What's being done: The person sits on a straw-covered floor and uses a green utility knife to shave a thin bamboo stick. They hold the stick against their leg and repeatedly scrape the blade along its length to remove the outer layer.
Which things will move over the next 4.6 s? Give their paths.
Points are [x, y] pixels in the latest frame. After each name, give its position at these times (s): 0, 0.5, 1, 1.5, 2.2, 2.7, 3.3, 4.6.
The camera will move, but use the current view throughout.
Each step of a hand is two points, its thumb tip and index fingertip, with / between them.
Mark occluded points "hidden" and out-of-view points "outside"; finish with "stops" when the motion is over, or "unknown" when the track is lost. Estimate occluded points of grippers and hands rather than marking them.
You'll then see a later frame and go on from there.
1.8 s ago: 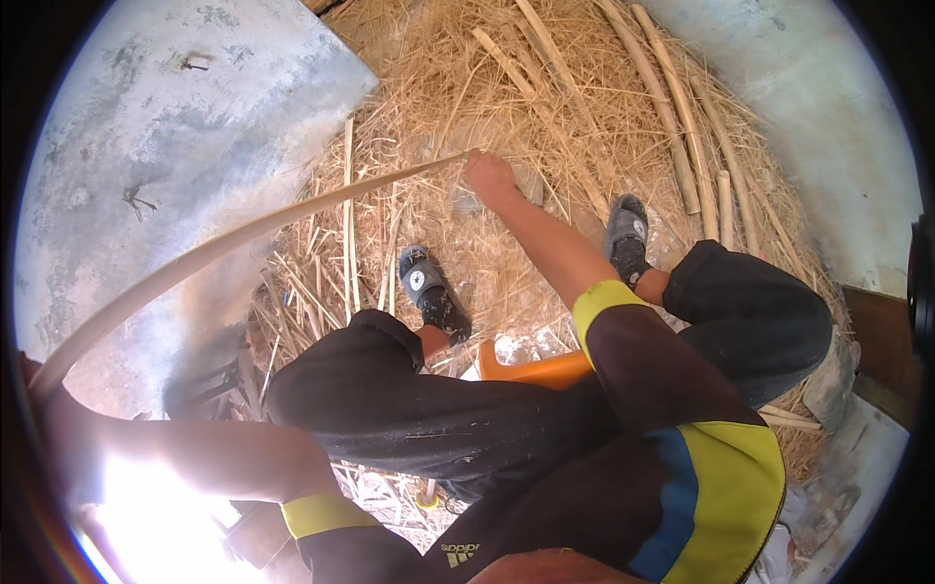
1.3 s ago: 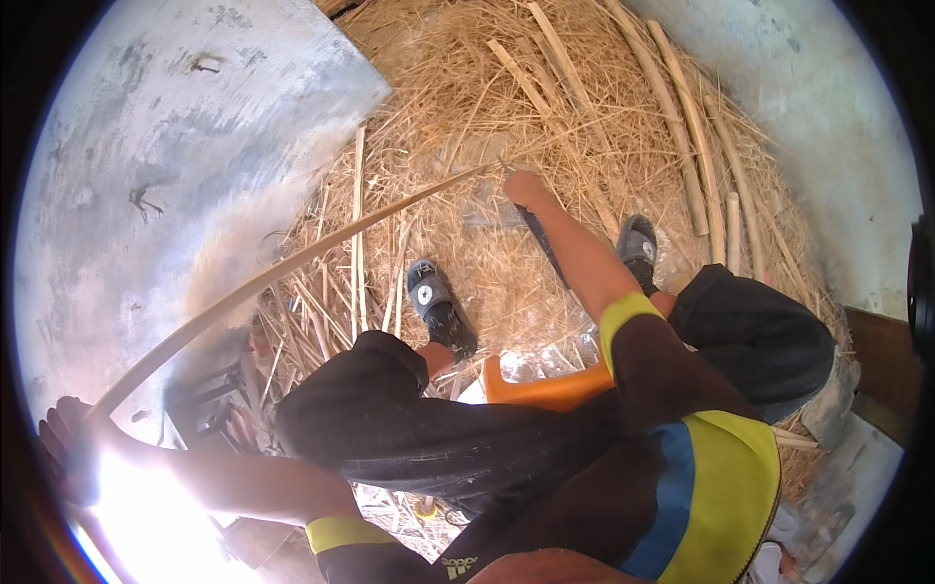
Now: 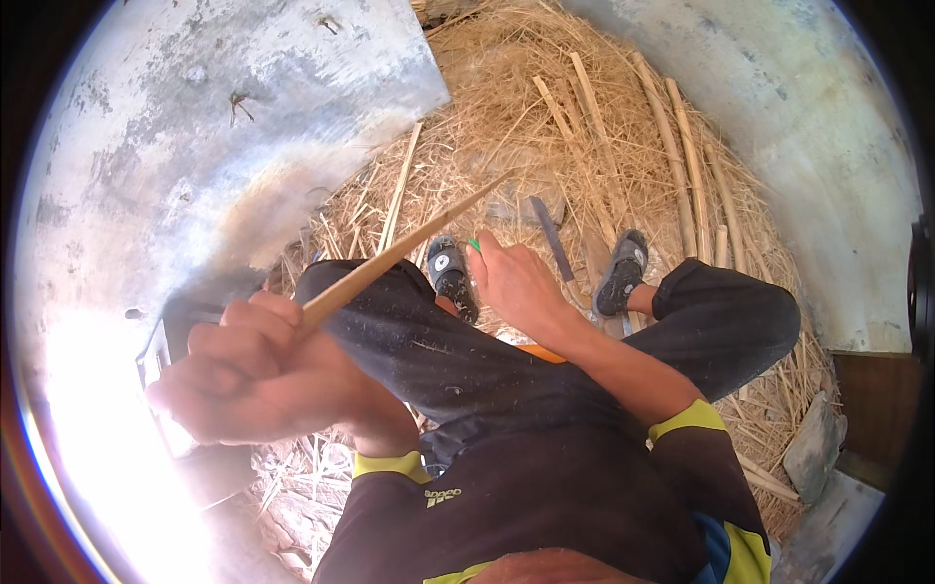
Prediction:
thin bamboo stick: [406, 245] [402, 256] [397, 255] [409, 248] [418, 265] [414, 258] [407, 250] [412, 246]
green-handled utility knife: [475, 244] [429, 303] [423, 292] [490, 235] [430, 301] [442, 276] [457, 246] [452, 243]
left hand: [157, 392]/[236, 401] [218, 399]/[249, 410] [171, 381]/[230, 399] [171, 384]/[232, 395] [213, 424]/[254, 417] [203, 390]/[241, 405] [167, 374]/[220, 393] [166, 367]/[219, 398]
right hand: [459, 256]/[474, 252] [430, 317]/[452, 310] [432, 297]/[453, 293] [476, 254]/[489, 251] [437, 312]/[456, 300] [448, 286]/[466, 281] [458, 250]/[470, 248] [466, 249]/[476, 246]

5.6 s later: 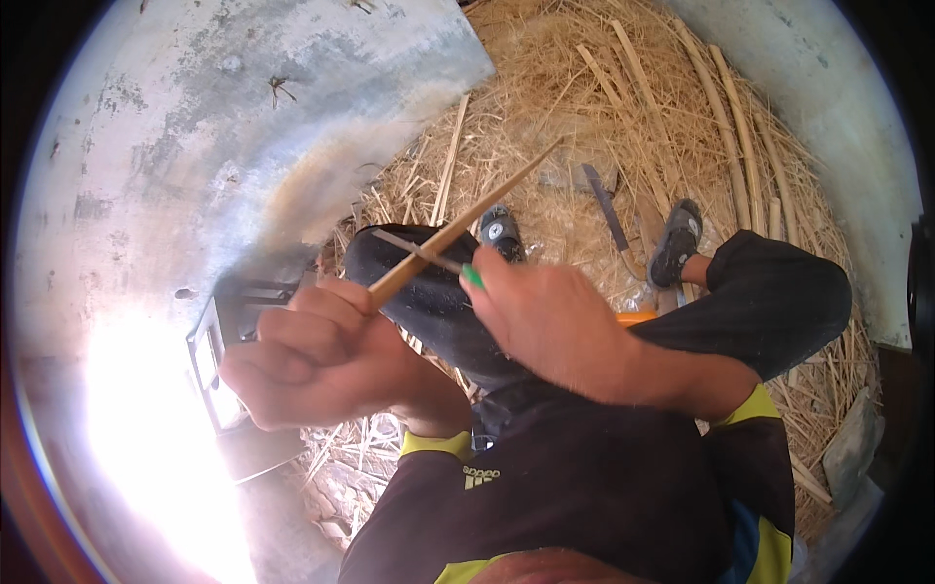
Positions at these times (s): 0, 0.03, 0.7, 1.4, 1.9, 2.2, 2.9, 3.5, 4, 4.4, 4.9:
thin bamboo stick: [460, 225] [461, 229] [474, 230] [472, 226] [471, 225] [475, 225] [469, 216] [481, 221] [471, 230] [472, 228] [464, 214]
green-handled utility knife: [469, 273] [469, 285] [473, 274] [501, 241] [467, 265] [480, 245] [532, 188] [508, 214] [514, 217] [502, 217] [508, 190]
left hand: [229, 361]/[289, 371] [233, 362]/[292, 373] [283, 402]/[313, 391] [236, 345]/[287, 366] [217, 339]/[276, 366] [229, 349]/[284, 377] [220, 348]/[270, 373] [228, 364]/[287, 385] [232, 360]/[285, 376] [228, 355]/[282, 377] [212, 341]/[261, 369]
right hand: [478, 284]/[503, 276] [482, 279]/[507, 272] [480, 288]/[506, 277] [498, 261]/[518, 257] [485, 254]/[505, 252] [493, 251]/[512, 250] [526, 205]/[535, 197] [517, 222]/[528, 226] [512, 232]/[526, 226] [513, 220]/[523, 215] [529, 213]/[533, 209]

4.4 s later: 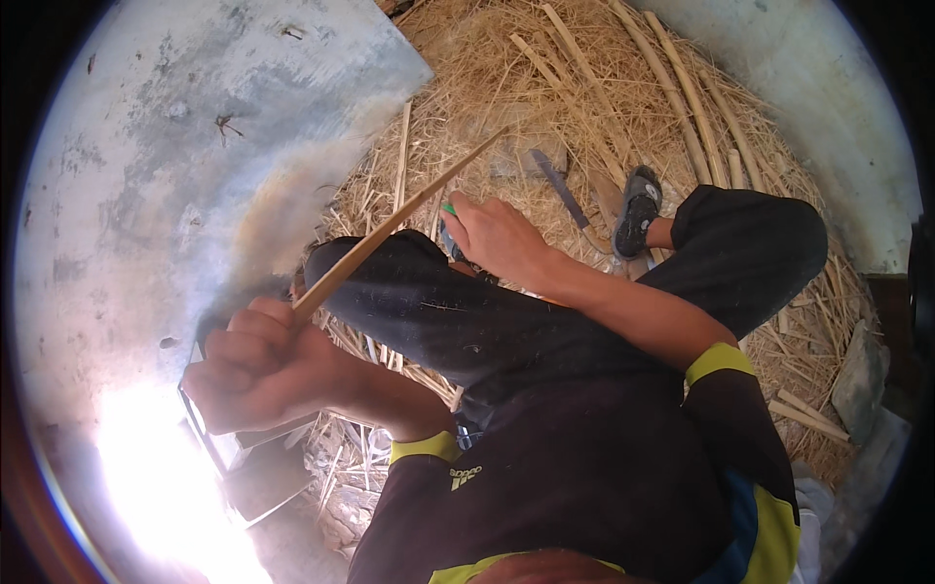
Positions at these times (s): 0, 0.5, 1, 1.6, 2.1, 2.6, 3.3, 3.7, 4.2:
thin bamboo stick: [396, 219] [393, 208] [387, 212] [375, 204] [381, 202] [382, 198] [375, 212] [380, 231] [382, 223]
green-handled utility knife: [447, 209] [453, 183] [468, 172] [419, 205] [449, 181] [472, 170] [435, 201] [413, 251] [389, 276]
left hand: [191, 372]/[243, 388] [178, 362]/[226, 384] [178, 367]/[223, 387] [166, 347]/[216, 368] [169, 349]/[212, 365] [170, 340]/[213, 366] [177, 335]/[220, 362] [189, 365]/[246, 373] [189, 362]/[245, 373]
right hand: [457, 209]/[468, 203] [477, 201]/[481, 197] [474, 187]/[486, 192] [429, 214]/[444, 206] [449, 191]/[464, 190] [480, 186]/[485, 179] [441, 210]/[455, 214] [418, 255]/[442, 247] [401, 282]/[426, 269]

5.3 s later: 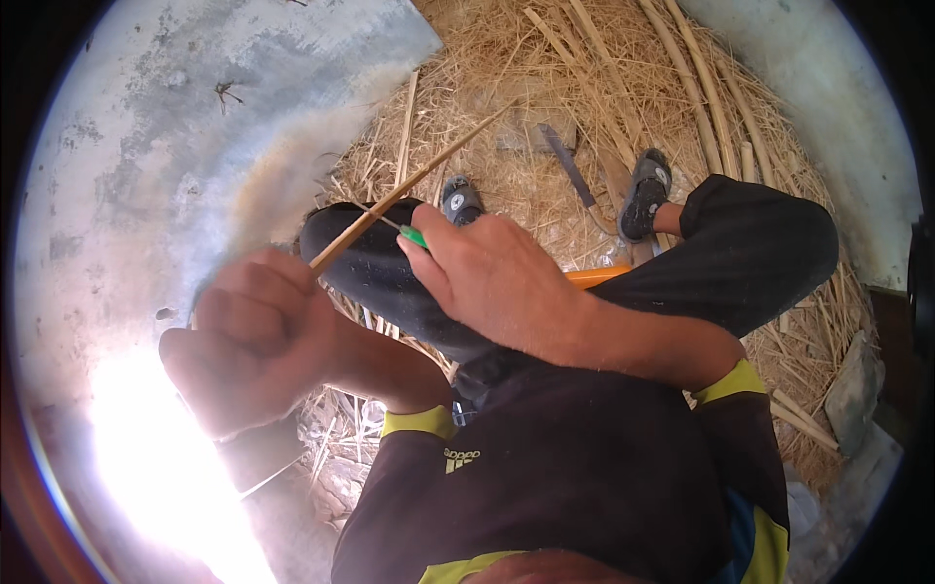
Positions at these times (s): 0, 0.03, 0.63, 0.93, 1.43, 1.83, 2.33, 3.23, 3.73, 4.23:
thin bamboo stick: [409, 184] [413, 184] [404, 188] [392, 190] [392, 187] [400, 179] [401, 168] [344, 108] [333, 143] [329, 159]
green-handled utility knife: [409, 234] [415, 232] [435, 191] [431, 195] [442, 168] [506, 143] [505, 137] [503, 128] [510, 123] hidden
left hand: [178, 351]/[232, 366] [178, 350]/[232, 365] [169, 348]/[223, 356] [164, 330]/[215, 352] [167, 327]/[211, 353] [160, 329]/[212, 352] [169, 330]/[215, 355] [55, 165]/[72, 187] unknown
right hand: [423, 241]/[449, 230] [422, 241]/[448, 230] [443, 198]/[465, 191] [443, 201]/[461, 193] [470, 175]/[483, 169] [509, 156]/[512, 149] [552, 174]/[560, 178] [513, 140]/[515, 138] [517, 129]/[518, 132] [529, 146]/[532, 149]

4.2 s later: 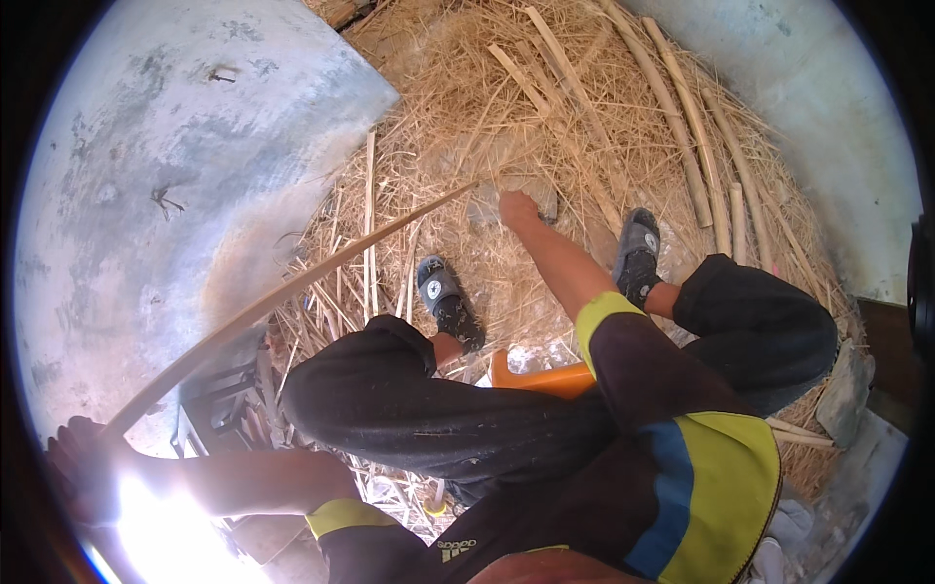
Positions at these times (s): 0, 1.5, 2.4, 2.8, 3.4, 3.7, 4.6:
thin bamboo stick: [292, 286] [372, 548] [373, 531] [375, 513] [381, 527] [371, 504] [391, 514]
green-handled utility knife: hidden [432, 408] [440, 402] [390, 465] [397, 444] [404, 382] [434, 395]
left hand: [70, 438]/[78, 446] outside outside outside outside outside outside
right hand: [511, 206]/[513, 206] [430, 425]/[450, 406] [427, 431]/[450, 417] [405, 474]/[427, 455] [413, 446]/[436, 426] [422, 391]/[441, 376] [436, 423]/[453, 402]

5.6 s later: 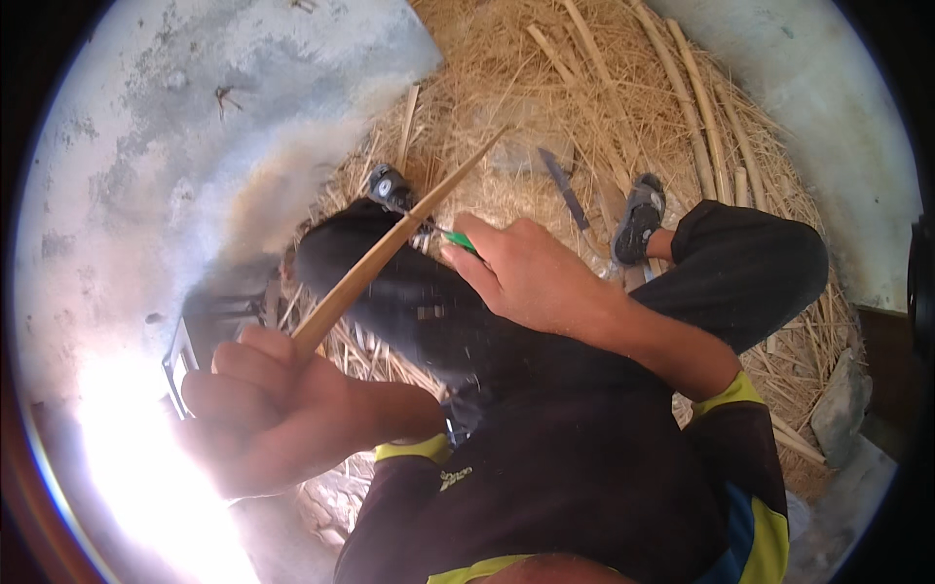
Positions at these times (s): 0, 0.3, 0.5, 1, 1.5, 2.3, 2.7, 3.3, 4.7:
thin bamboo stick: [405, 229] [398, 221] [397, 227] [425, 246] [427, 237] [407, 236] [393, 232] [398, 226] [389, 237]
green-handled utility knife: [456, 238] [443, 227] [455, 225] [482, 220] [455, 243] [455, 237] [459, 227] [460, 223] [458, 252]
left hand: [164, 428]/[245, 441] [158, 414]/[234, 429] [165, 424]/[242, 431] [168, 448]/[254, 432] [181, 445]/[257, 441] [200, 440]/[255, 441] [205, 424]/[261, 432] [190, 408]/[253, 422] [287, 439]/[285, 436]
right hand: [455, 250]/[469, 237] [442, 245]/[459, 230] [452, 241]/[468, 229] [470, 245]/[485, 234] [462, 249]/[477, 241] [452, 244]/[468, 236] [458, 238]/[474, 233] [458, 236]/[477, 232] [454, 276]/[475, 268]

